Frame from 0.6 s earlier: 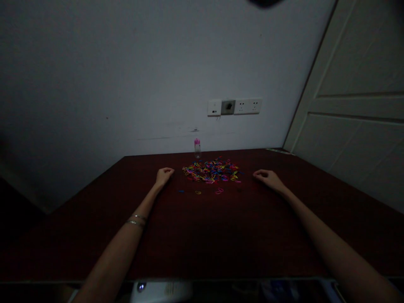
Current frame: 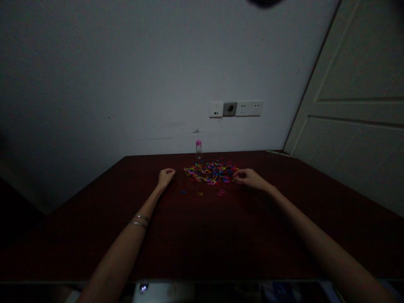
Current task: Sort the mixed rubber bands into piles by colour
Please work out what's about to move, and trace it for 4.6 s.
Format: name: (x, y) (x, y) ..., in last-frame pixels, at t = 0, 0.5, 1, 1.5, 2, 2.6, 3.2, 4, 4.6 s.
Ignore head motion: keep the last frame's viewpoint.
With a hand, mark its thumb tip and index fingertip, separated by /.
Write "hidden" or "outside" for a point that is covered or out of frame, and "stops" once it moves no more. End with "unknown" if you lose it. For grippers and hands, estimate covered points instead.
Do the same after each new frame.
red rubber band: hidden (220, 183) (225, 179) (252, 186) hidden hidden hidden hidden hidden
left hand: (175, 171)/(176, 172) (176, 172)/(177, 173) (176, 172)/(177, 173) (176, 173)/(177, 174) (189, 174)/(189, 174) (207, 185)/(210, 184) (205, 182)/(205, 183) (216, 187)/(217, 186) (177, 167)/(177, 168)
right hand: (235, 180)/(233, 180) (220, 185)/(222, 185) (227, 180)/(226, 181) (257, 187)/(256, 189) (258, 185)/(257, 188) (255, 182)/(253, 183) (253, 182)/(252, 184) (253, 182)/(252, 184) (239, 181)/(238, 180)

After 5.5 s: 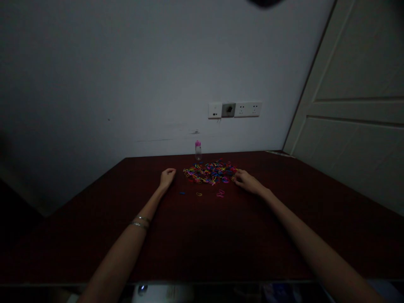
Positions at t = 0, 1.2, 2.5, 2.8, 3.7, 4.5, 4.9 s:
yellow rubber band: (234, 178) (202, 199) stops
red rubber band: hidden hidden (197, 179) (231, 187) (255, 195) stops
left hand: (176, 170)/(176, 171) (179, 173)/(179, 173) (195, 178)/(195, 180) (230, 188)/(230, 189) (220, 169)/(220, 164) (166, 167)/(165, 165) (167, 167)/(166, 166)
right hand: (234, 181)/(235, 183) (216, 181)/(214, 182) (245, 166)/(242, 167) (249, 167)/(246, 167) (247, 171)/(244, 171) (247, 176)/(245, 175) (246, 176)/(245, 175)

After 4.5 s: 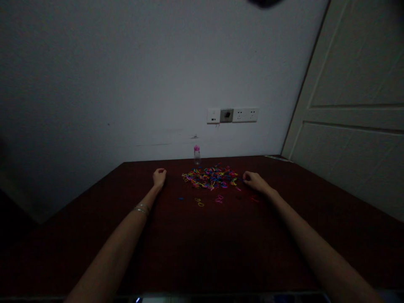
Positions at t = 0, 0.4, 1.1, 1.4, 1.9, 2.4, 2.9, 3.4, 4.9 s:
blue rubber band: hidden hidden hidden (226, 176) (182, 198) (180, 208) stops
yellow rubber band: hidden hidden hidden hidden hidden hidden hidden (200, 183) (201, 199)
left hand: (164, 171)/(164, 170) (165, 172)/(165, 170) (165, 173)/(165, 171) (165, 173)/(165, 171) (166, 174)/(166, 172) (162, 172)/(164, 171) (193, 178)/(194, 178) (196, 189)/(199, 187) (199, 198)/(200, 199)
right hand: (246, 181)/(244, 180) (245, 181)/(244, 180) (245, 181)/(244, 180) (227, 176)/(227, 175) (186, 201)/(184, 199) (208, 187)/(207, 186) (250, 181)/(249, 180) (250, 183)/(248, 182) (248, 184)/(246, 183)

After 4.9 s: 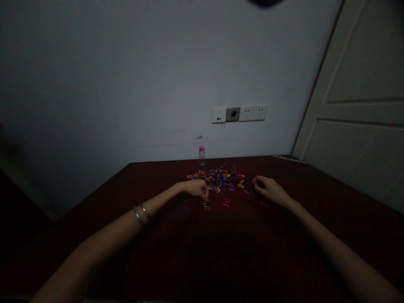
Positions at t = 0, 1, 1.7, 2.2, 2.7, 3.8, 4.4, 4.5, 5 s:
pink rubber band: hidden hidden hidden (232, 181) (226, 195) (226, 202) stops
left hand: (206, 201)/(206, 201) (183, 168)/(184, 174) (176, 170)/(178, 170) (177, 170)/(178, 169) (180, 172)/(181, 170) (205, 189)/(205, 190) stops
right hand: (256, 186)/(254, 185) (245, 189)/(240, 188) (236, 188)/(233, 189) (238, 188)/(233, 189) (230, 198)/(228, 199) (238, 187)/(235, 188) (239, 188)/(235, 188) stops

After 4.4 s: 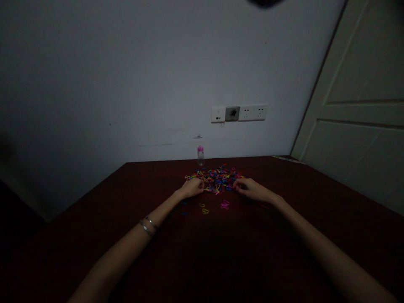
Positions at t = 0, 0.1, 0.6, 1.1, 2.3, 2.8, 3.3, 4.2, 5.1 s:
yellow rubber band: (204, 187) (204, 187) (203, 185) (201, 202) (203, 208) stops
pink rubber band: hidden hidden hidden hidden hidden hidden (222, 180) (224, 204) (225, 205)
left hand: (202, 189)/(203, 190) (202, 190)/(203, 190) (202, 187)/(203, 188) (198, 203)/(200, 204) (178, 170)/(178, 174) (176, 171)/(177, 174) (177, 172)/(178, 174) (177, 172)/(178, 174) (190, 177)/(191, 176)
right hand: (238, 190)/(234, 190) (238, 190)/(234, 190) (237, 193)/(233, 191) (236, 193)/(232, 192) (230, 191)/(226, 190) (226, 190)/(219, 182) (225, 189)/(219, 178) (227, 202)/(217, 189) (260, 187)/(257, 178)

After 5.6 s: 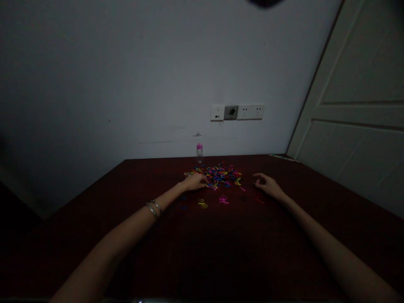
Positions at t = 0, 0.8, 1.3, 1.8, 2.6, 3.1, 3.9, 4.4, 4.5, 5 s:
yellow rubber band: hidden (205, 181) (201, 197) (201, 203) stops
pink rubber band: (242, 189) (242, 189) (242, 189) (243, 188) (243, 188) (227, 198) (224, 205) stops
left hand: (204, 186)/(209, 185) (204, 184)/(204, 185) (199, 198)/(199, 199) (192, 179)/(192, 181) (171, 166)/(173, 167) (161, 166)/(164, 166) (190, 176)/(189, 178) (192, 189)/(192, 188) stops
right hand: (256, 184)/(252, 177) (255, 184)/(251, 179) (254, 184)/(250, 179) (244, 188)/(239, 180) (245, 189)/(238, 182) (229, 197)/(221, 191) (234, 185)/(230, 186) (251, 181)/(248, 181) (255, 181)/(253, 182) (258, 185)/(255, 185)

